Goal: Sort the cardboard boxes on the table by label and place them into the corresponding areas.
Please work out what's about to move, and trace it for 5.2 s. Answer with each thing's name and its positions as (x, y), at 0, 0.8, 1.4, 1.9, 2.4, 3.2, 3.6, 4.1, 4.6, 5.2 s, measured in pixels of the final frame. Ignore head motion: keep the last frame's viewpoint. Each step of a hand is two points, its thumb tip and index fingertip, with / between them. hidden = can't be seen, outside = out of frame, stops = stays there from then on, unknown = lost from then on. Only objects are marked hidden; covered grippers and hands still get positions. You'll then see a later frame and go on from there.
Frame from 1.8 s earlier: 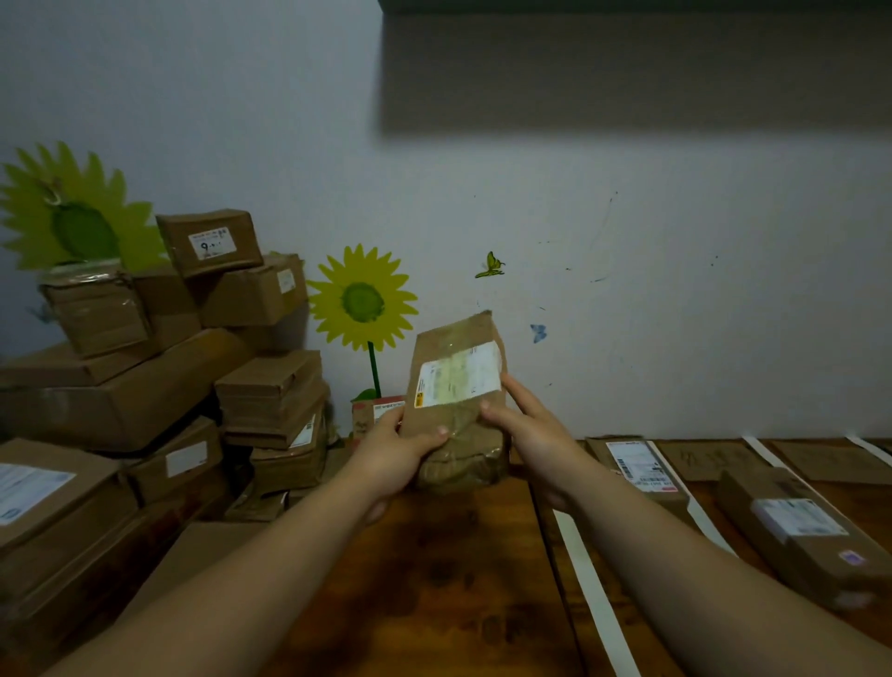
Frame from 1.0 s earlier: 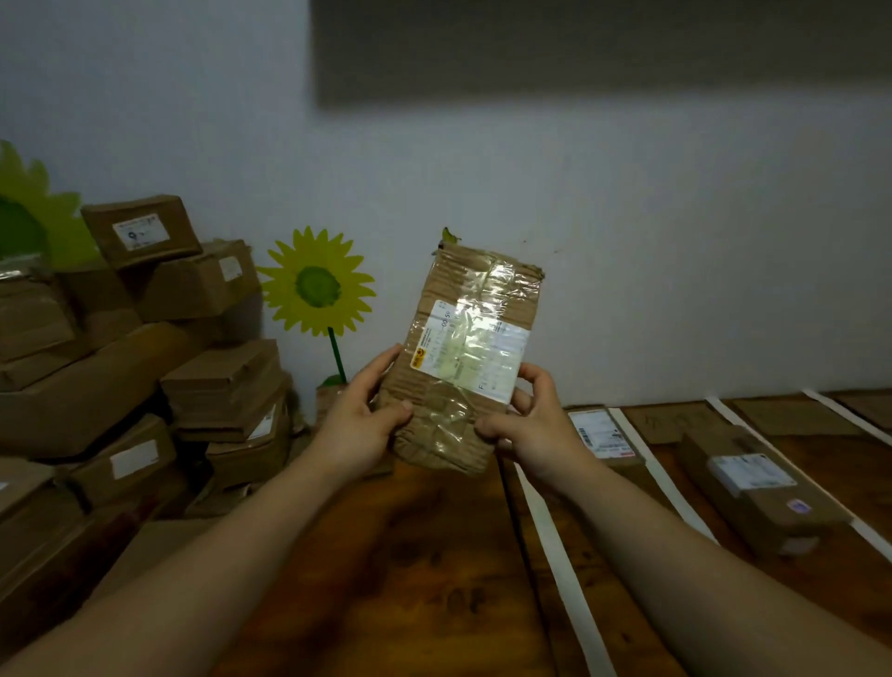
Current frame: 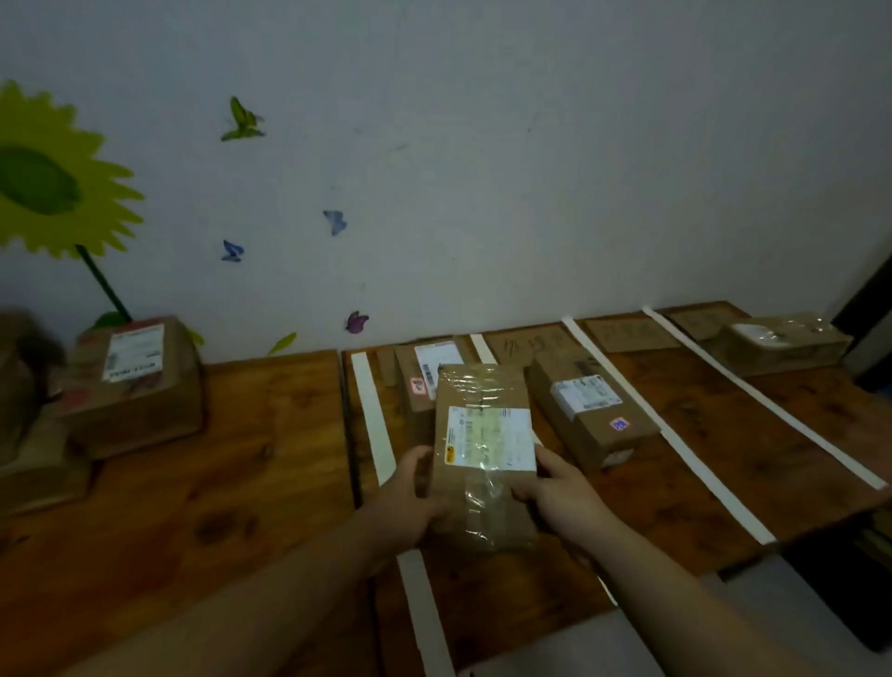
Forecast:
tape-wrapped cardboard box: (484, 454) (509, 527) (507, 558) stops
cardboard box with red markings: (134, 385) (134, 385) (134, 385) (134, 385) (134, 385) (144, 380) (153, 371) (138, 294) (156, 273) (445, 263)
left hand: (452, 502)/(440, 445) (483, 582)/(463, 528) (438, 510)/(392, 476) outside outside (79, 376)/(70, 368) (85, 379)/(91, 372) (29, 320)/(30, 294) outside (316, 371)/(304, 293)
right hand: (510, 487)/(498, 438) (525, 532)/(513, 500) (491, 485)/(478, 449) (149, 538)/(172, 464) outside/(42, 448) (139, 379)/(143, 364) (142, 375)/(153, 356) (98, 319)/(117, 275) (40, 350)/(81, 258) (434, 412)/(499, 296)

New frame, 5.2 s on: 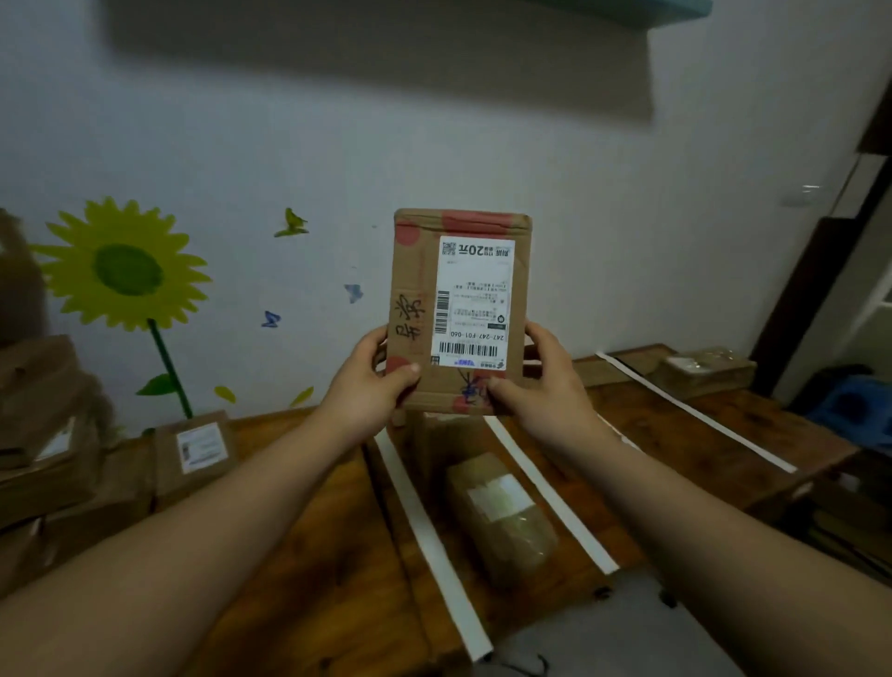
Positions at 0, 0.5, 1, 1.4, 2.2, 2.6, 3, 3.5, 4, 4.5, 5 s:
cardboard box with red markings: (459, 311) (542, 376) (506, 450) (494, 482) (493, 461) stops
flat cardboard box with white label: (195, 455) (195, 455) (195, 455) (195, 455) (195, 455) (195, 455) (195, 455) (195, 442) (223, 462) (219, 425) (158, 345)
left hand: (416, 361)/(401, 321) (539, 411)/(520, 379) (513, 484)/(484, 457) (511, 494)/(492, 480) (286, 508)/(237, 492) (73, 556)/(36, 528) (139, 468)/(115, 453) (185, 487)/(180, 456) (211, 510)/(205, 500) (196, 471)/(172, 452) (121, 422)/(106, 378)
right hand: (486, 376)/(513, 313) (601, 426)/(607, 372) (560, 467)/(552, 429) (550, 474)/(537, 452) (395, 452)/(387, 424) (248, 481)/(258, 448) (230, 440)/(242, 420) (223, 481)/(222, 455) (244, 500)/(253, 495) (248, 469)/(264, 432) (191, 413)/(228, 359)

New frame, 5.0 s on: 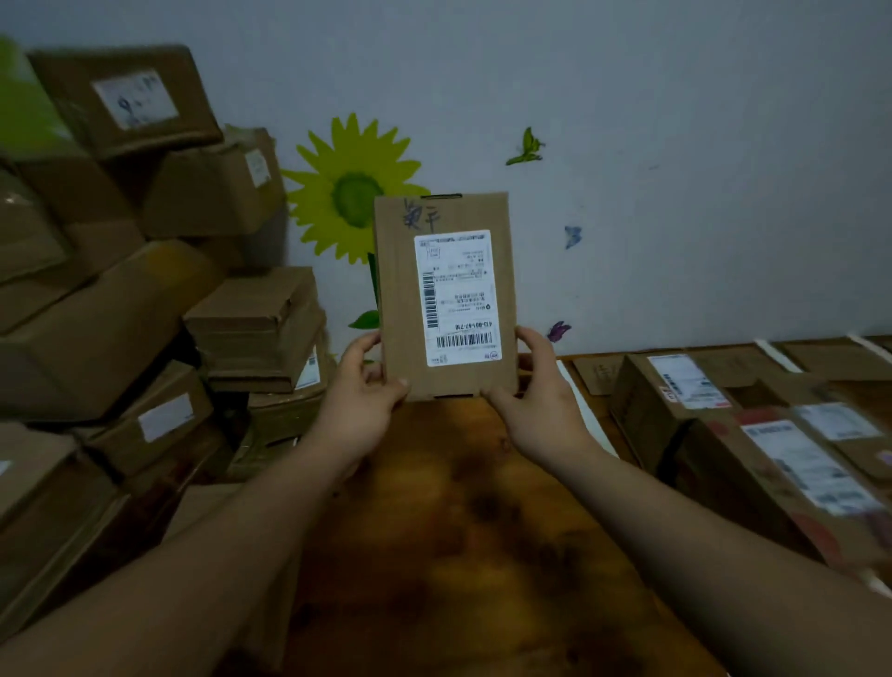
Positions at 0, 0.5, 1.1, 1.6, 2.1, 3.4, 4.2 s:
flat cardboard box with white label: (447, 296) (680, 321) outside outside outside (848, 426) (848, 426)
left hand: (406, 379)/(388, 326) (631, 419)/(608, 349) outside outside outside outside (549, 611)/(407, 530)
right hand: (477, 379)/(512, 318) (751, 443)/(802, 371) outside outside outside outside (654, 430)/(605, 358)

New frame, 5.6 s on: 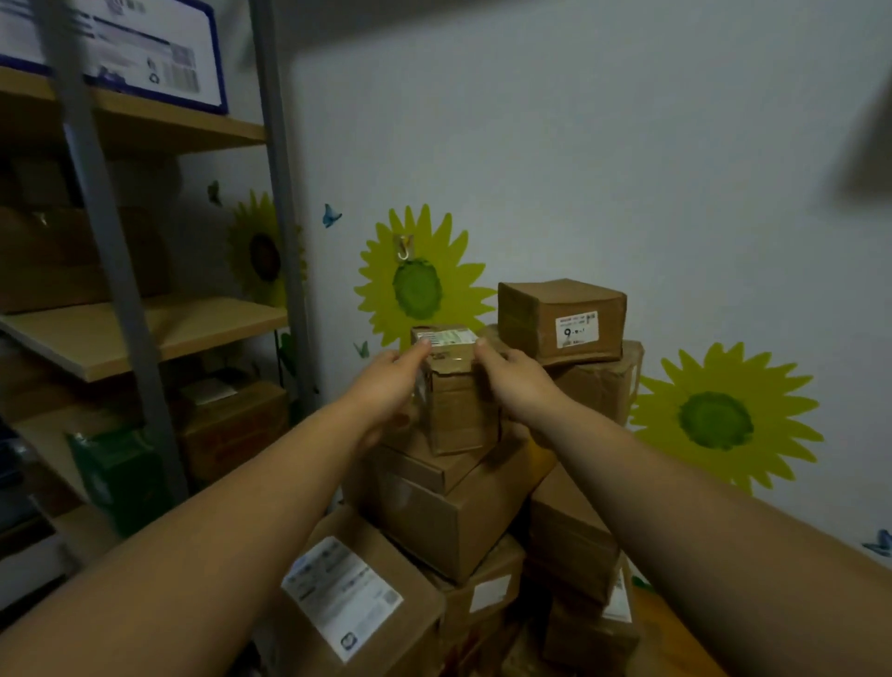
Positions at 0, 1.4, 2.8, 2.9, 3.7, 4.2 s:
narrow cardboard box with wraparound label: (454, 388) outside hidden hidden hidden hidden
left hand: (427, 336)/(422, 351) outside unknown
right hand: (475, 332)/(490, 350) outside unknown

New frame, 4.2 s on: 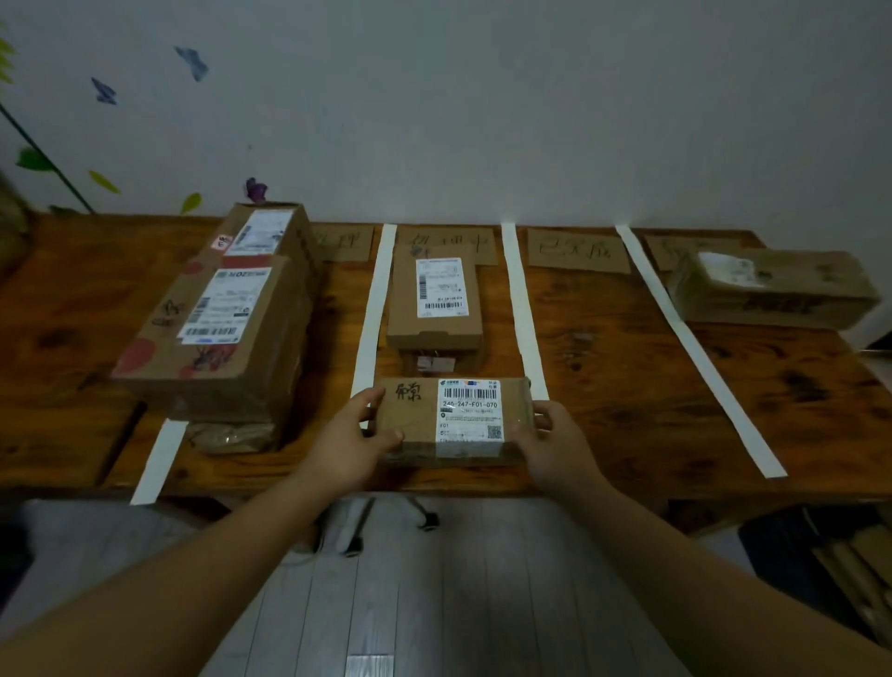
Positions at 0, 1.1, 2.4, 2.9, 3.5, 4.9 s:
narrow cardboard box with wraparound label: (453, 420) (452, 397) stops
left hand: (399, 431)/(383, 384) (105, 277)/(97, 238) outside outside outside outside
right hand: (510, 424)/(523, 403) (256, 235)/(293, 215) outside outside outside outside

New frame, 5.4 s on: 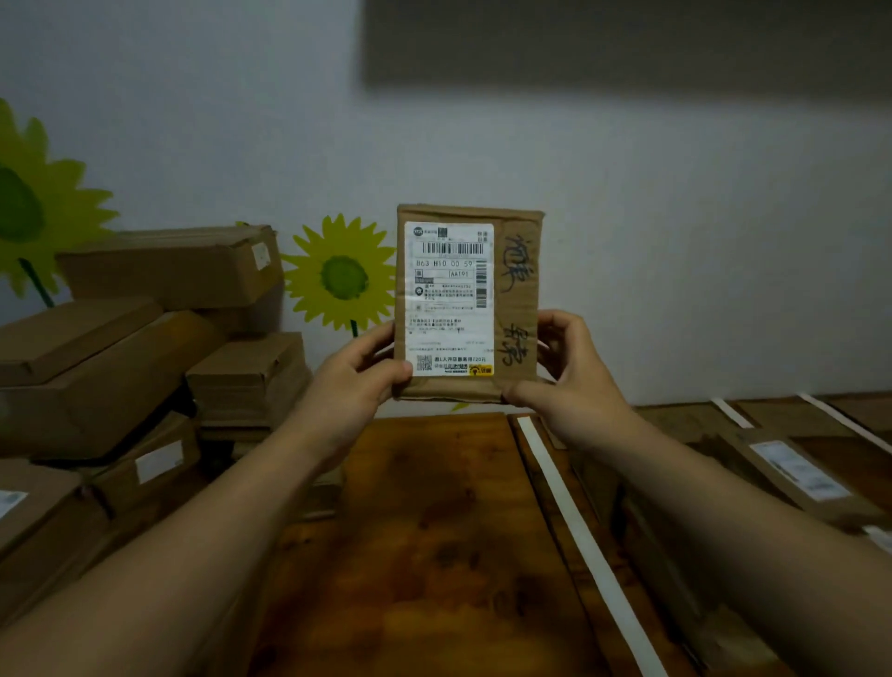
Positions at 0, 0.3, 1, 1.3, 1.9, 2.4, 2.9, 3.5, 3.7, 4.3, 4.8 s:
small cardboard box with number 9 sticker: (468, 304) (641, 334) outside outside outside outside outside outside outside outside outside
left hand: (403, 366)/(411, 319) (560, 347)/(516, 289) outside outside outside outside outside outside outside outside outside
right hand: (496, 385)/(526, 316) (681, 401)/(700, 326) outside outside outside outside outside outside outside outside outside

